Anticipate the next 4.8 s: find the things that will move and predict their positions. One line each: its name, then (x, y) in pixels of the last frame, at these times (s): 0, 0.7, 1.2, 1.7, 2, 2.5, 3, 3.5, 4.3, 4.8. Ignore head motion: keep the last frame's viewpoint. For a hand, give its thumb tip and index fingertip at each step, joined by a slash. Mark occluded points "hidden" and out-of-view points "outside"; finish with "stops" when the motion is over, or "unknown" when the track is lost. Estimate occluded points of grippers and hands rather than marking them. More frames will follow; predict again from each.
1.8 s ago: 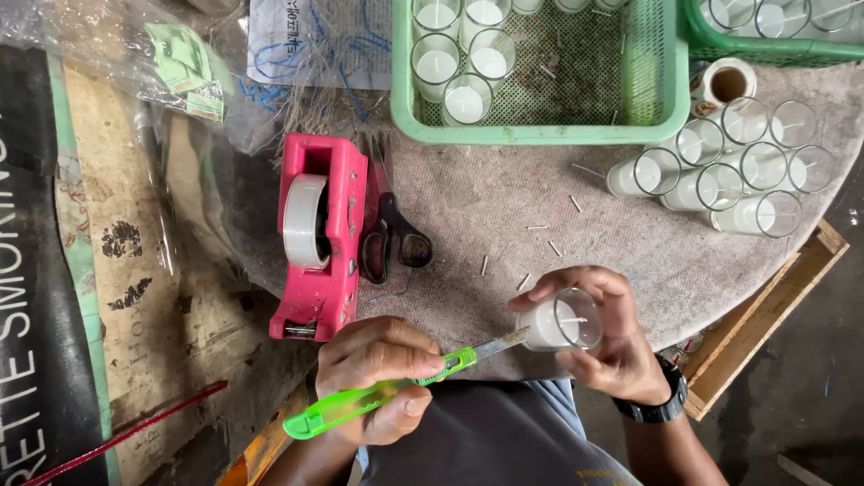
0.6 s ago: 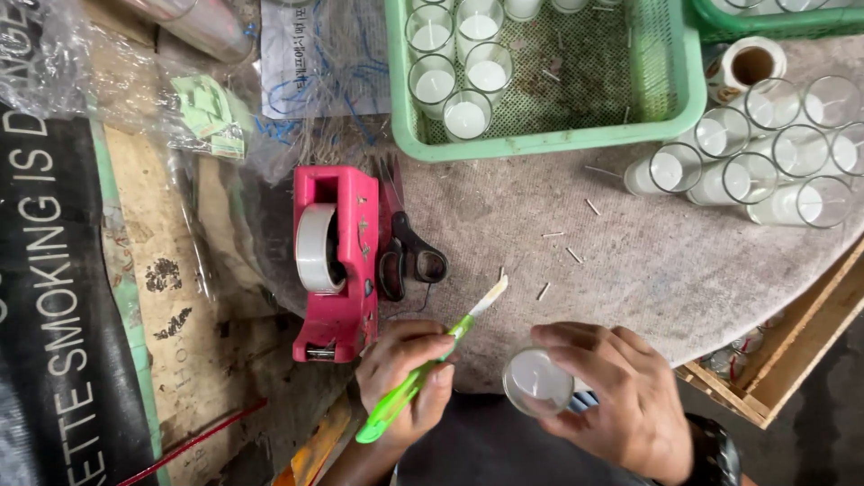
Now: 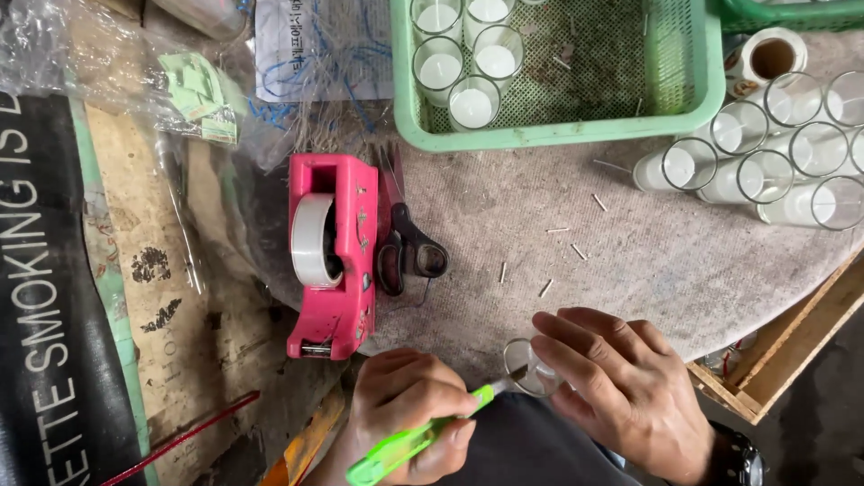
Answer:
green utility knife: (429, 432) (388, 414) (460, 366) (457, 367) (453, 369) (453, 343) (432, 358) (396, 404) (407, 409) (406, 420)
white candle in small glass: (537, 367) (545, 398) (691, 235) (700, 202) stops
white candle in small glass: (497, 57) (497, 57) (497, 57) (497, 57) (497, 57) (614, 92) (560, 303) (558, 343) (561, 378) (568, 382)
left hand: (471, 419)/(469, 406) (362, 440)/(374, 412) (481, 364)/(485, 355) (469, 371)/(472, 355) (466, 378)/(469, 356) (454, 355)/(457, 332) (437, 368)/(444, 338) (419, 413)/(428, 387) (435, 405)/(438, 392) (437, 419)/(436, 403)
right hand: (543, 373)/(538, 344) (550, 406)/(549, 367) (670, 257)/(736, 209) (723, 230)/(830, 194) (564, 91)/(551, 33) (651, 126)/(654, 124) (605, 276)/(537, 284) (525, 379)/(548, 305) (549, 411)/(541, 340) (558, 416)/(544, 342)

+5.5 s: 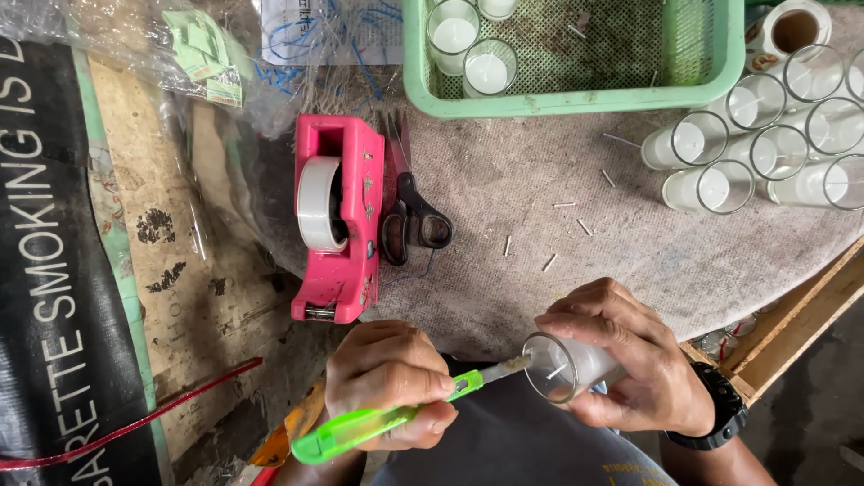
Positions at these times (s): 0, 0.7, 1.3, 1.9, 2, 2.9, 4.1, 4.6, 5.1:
green utility knife: (409, 408) (414, 392) (421, 394) (418, 383) stops
left hand: (451, 413)/(447, 386) (447, 396)/(448, 379) (456, 398)/(453, 381) (451, 384)/(445, 370) (454, 389)/(450, 370) (452, 392)/(449, 374) (449, 383)/(442, 366) stops

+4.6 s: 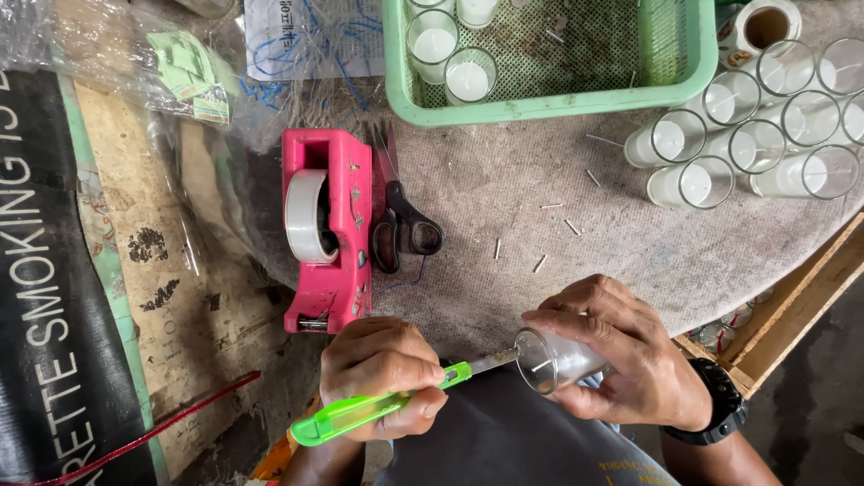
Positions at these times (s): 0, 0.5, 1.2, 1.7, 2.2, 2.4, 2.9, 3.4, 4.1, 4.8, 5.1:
left hand: (439, 392)/(433, 377) (439, 389)/(432, 374) (439, 394)/(436, 378) (443, 390)/(439, 377) (447, 390)/(446, 372) (449, 392)/(445, 378) (456, 411)/(457, 378) (458, 406)/(455, 374) (468, 406)/(463, 372) (474, 404)/(467, 363) (467, 400)/(457, 361)
right hand: (548, 384)/(534, 319) (557, 387)/(536, 318) (558, 391)/(536, 321) (556, 398)/(534, 324) (559, 398)/(532, 325) (558, 404)/(531, 330) (558, 396)/(540, 326) (556, 394)/(541, 324) (555, 391)/(543, 323) (557, 389)/(548, 318) (552, 387)/(551, 315)

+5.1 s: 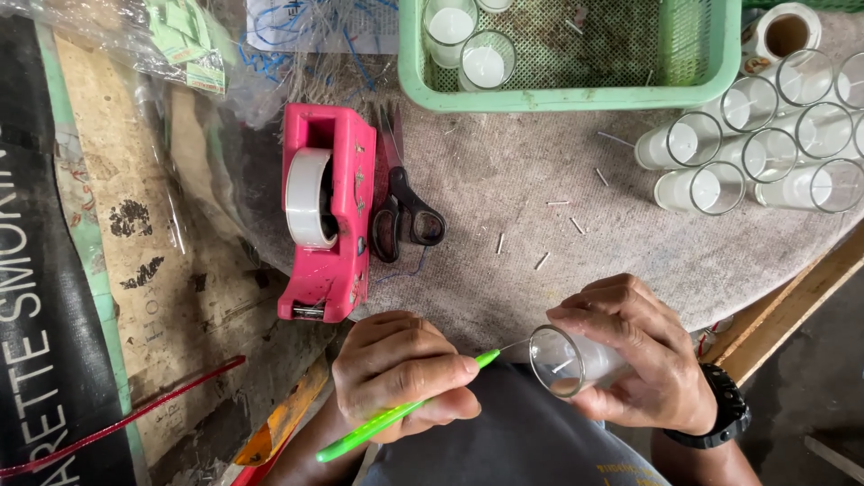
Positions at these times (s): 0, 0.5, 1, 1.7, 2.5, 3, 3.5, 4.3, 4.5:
left hand: (478, 402)/(469, 361) (475, 407)/(470, 369) (483, 408)/(478, 370) (484, 411)/(475, 378) (483, 410)/(473, 366) (484, 406)/(475, 364) (493, 417)/(479, 379) (487, 425)/(476, 377) (488, 424)/(480, 377)

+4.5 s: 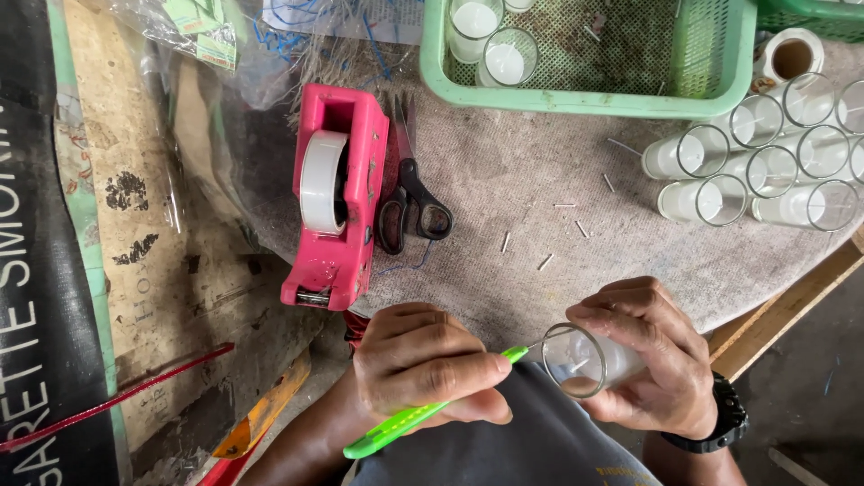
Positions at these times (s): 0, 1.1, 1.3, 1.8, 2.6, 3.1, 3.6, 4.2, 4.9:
green utility knife: (445, 397) (454, 320) (456, 318) (436, 297) (444, 303) (466, 331) (454, 341) (454, 340) (458, 360)
white candle in small glass: (590, 359) (598, 289) (597, 292) (561, 305) (582, 298) (572, 326) (572, 340) (575, 343) (581, 354)
left hand: (510, 412)/(501, 365) (473, 316)/(485, 300) (477, 320)/(485, 301) (447, 311)/(453, 288) (456, 314)/(459, 289) (485, 333)/(504, 333) (488, 343)/(500, 331) (474, 353)/(494, 337) (495, 369)/(506, 358)
right hand: (568, 385)/(581, 316) (571, 307)/(598, 256) (578, 309)/(596, 260) (543, 321)/(559, 269) (567, 315)/(591, 259) (558, 343)/(565, 289) (563, 361)/(562, 302) (564, 358)/(571, 306) (580, 385)/(567, 325)

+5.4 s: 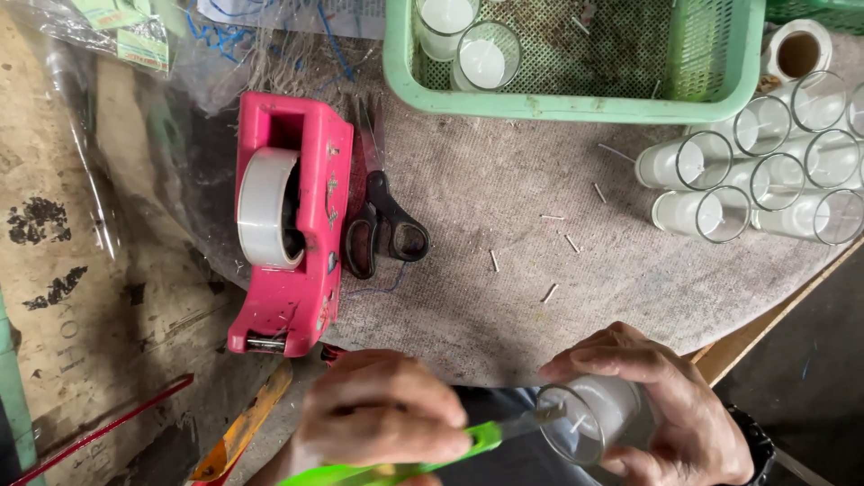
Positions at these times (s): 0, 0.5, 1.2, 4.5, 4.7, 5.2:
green utility knife: (425, 454) (384, 426) (331, 408) (450, 369) (432, 374) (422, 386)
white candle in small glass: (587, 417) (549, 418) (564, 395) outside stops
white candle in small glass: (486, 58) (486, 58) (486, 58) hidden (620, 287) (601, 288)
left hand: outside/(467, 444) (403, 433)/(420, 398) (325, 425)/(324, 392) (456, 365)/(460, 347) (421, 395)/(437, 368) (426, 415)/(436, 354)
right hand: (612, 464)/(580, 365) (531, 442)/(534, 369) (549, 412)/(630, 324) (639, 325)/(687, 238) (611, 347)/(686, 256) (729, 311)/(595, 237)

